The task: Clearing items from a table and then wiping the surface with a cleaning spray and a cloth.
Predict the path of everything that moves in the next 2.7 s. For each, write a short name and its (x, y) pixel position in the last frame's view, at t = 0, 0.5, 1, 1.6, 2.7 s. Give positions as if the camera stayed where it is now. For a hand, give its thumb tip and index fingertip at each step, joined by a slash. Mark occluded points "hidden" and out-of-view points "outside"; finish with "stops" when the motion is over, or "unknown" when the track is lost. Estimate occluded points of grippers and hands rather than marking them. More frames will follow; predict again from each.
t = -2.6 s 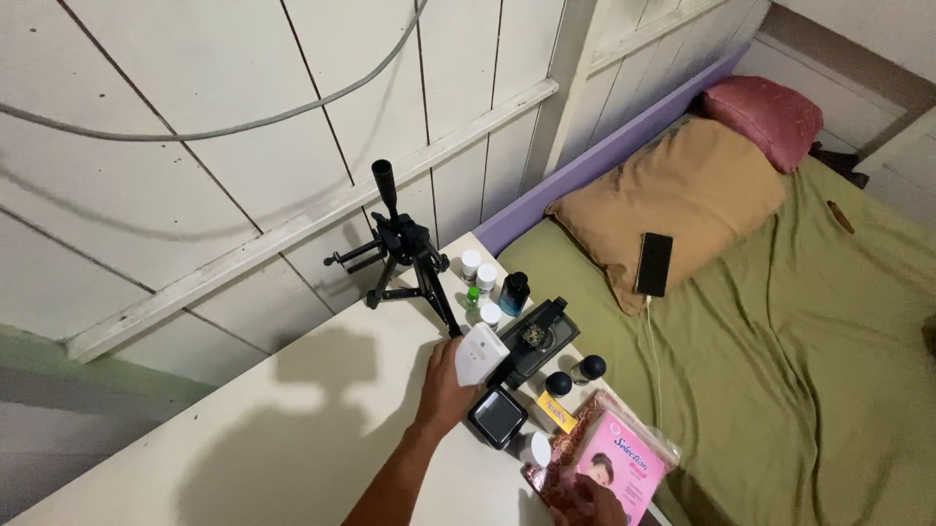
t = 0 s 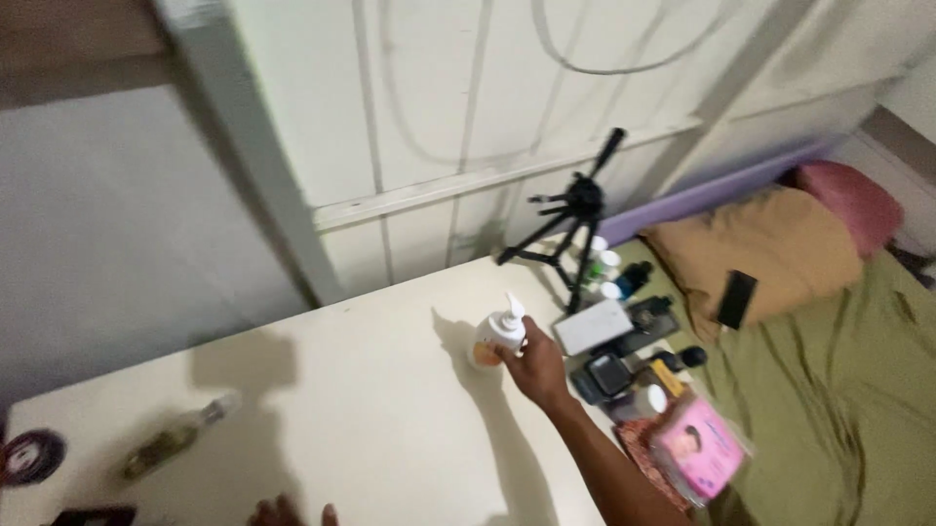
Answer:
white lotion pump bottle: (497, 338) (565, 288) stops
small pale tube: hidden hidden hidden (408, 414) (208, 493)
right hand: (495, 346)/(509, 322) (564, 290)/(591, 267) (549, 282)/(588, 265) (393, 427)/(399, 402) outside/(206, 507)

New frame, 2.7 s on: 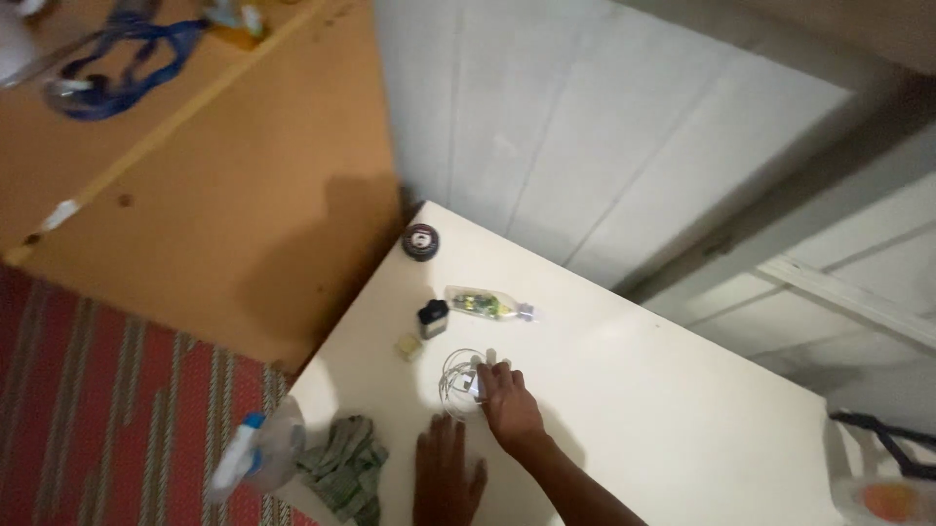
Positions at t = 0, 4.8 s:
white charger with coiled cable: (467, 380) outside
small yellow-capped bottle: (408, 346) outside
right hand: (484, 406)/(485, 365) outside

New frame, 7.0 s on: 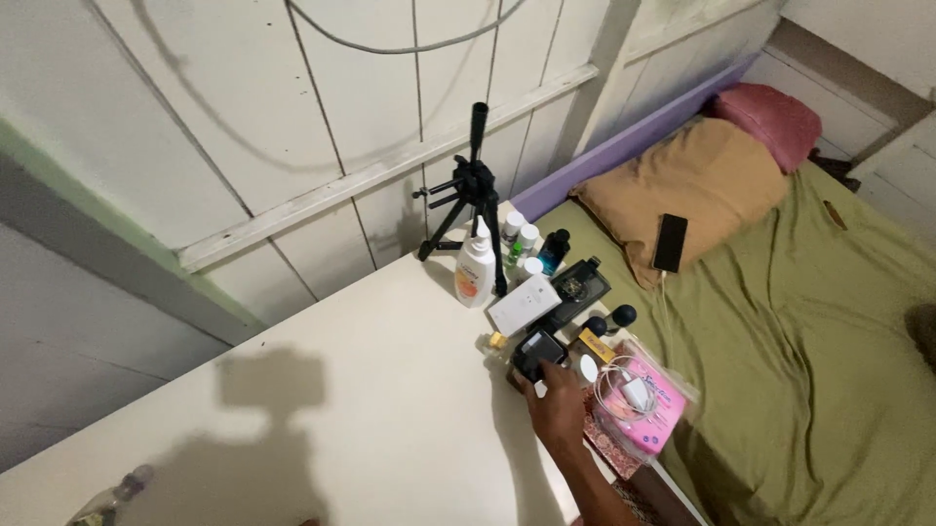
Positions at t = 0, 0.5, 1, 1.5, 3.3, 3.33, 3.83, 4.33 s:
clear bottle with green label: (111, 501) (111, 501) (107, 505) (232, 488) (564, 390) (564, 390) hidden hidden
round dark tin: outside outside outside outside outside outside outside (94, 497)
right hand: (524, 383)/(542, 360) (520, 384)/(546, 355) (475, 428)/(483, 403) (334, 504)/(351, 470) unknown

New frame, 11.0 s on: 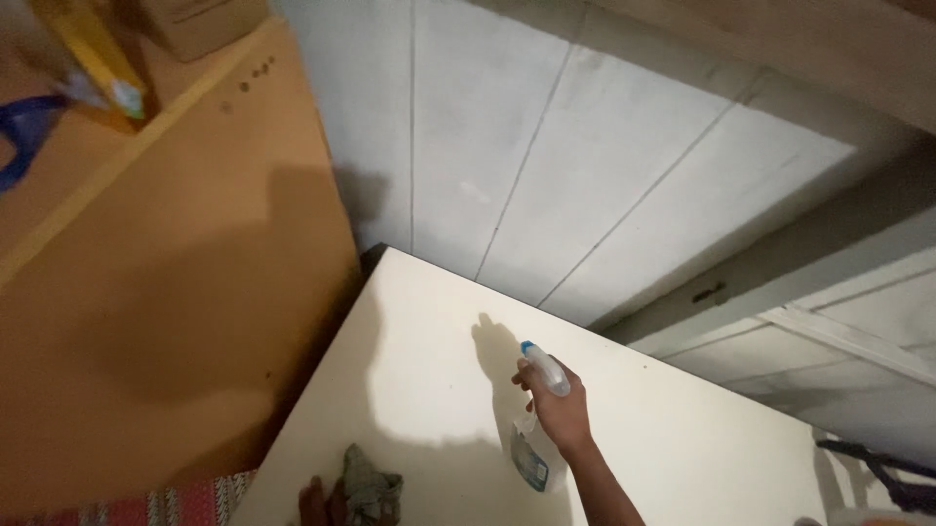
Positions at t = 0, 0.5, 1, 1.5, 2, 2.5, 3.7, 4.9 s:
clear spray bottle with blue nozzle: (538, 416) (505, 398) (479, 392) (452, 424) (440, 467) outside outside (480, 523)
grey-green cloth: hidden hidden hidden (375, 489) (387, 525) outside outside outside
right hand: (521, 361)/(520, 374) (479, 342)/(482, 348) (445, 339)/(448, 345) (414, 376)/(416, 379) (394, 418)/(402, 414) (362, 494)/(370, 490) outside (437, 477)/(437, 469)

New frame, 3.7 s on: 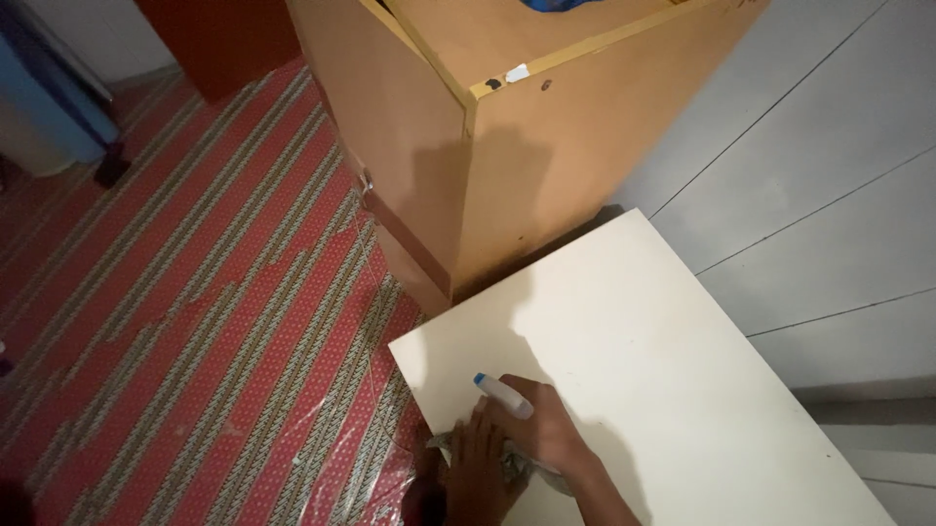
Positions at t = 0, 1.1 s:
clear spray bottle with blue nozzle: (524, 431) (633, 435)
left hand: (529, 471)/(503, 419) (480, 476)/(478, 453)
right hand: (486, 403)/(485, 402) (622, 376)/(613, 377)

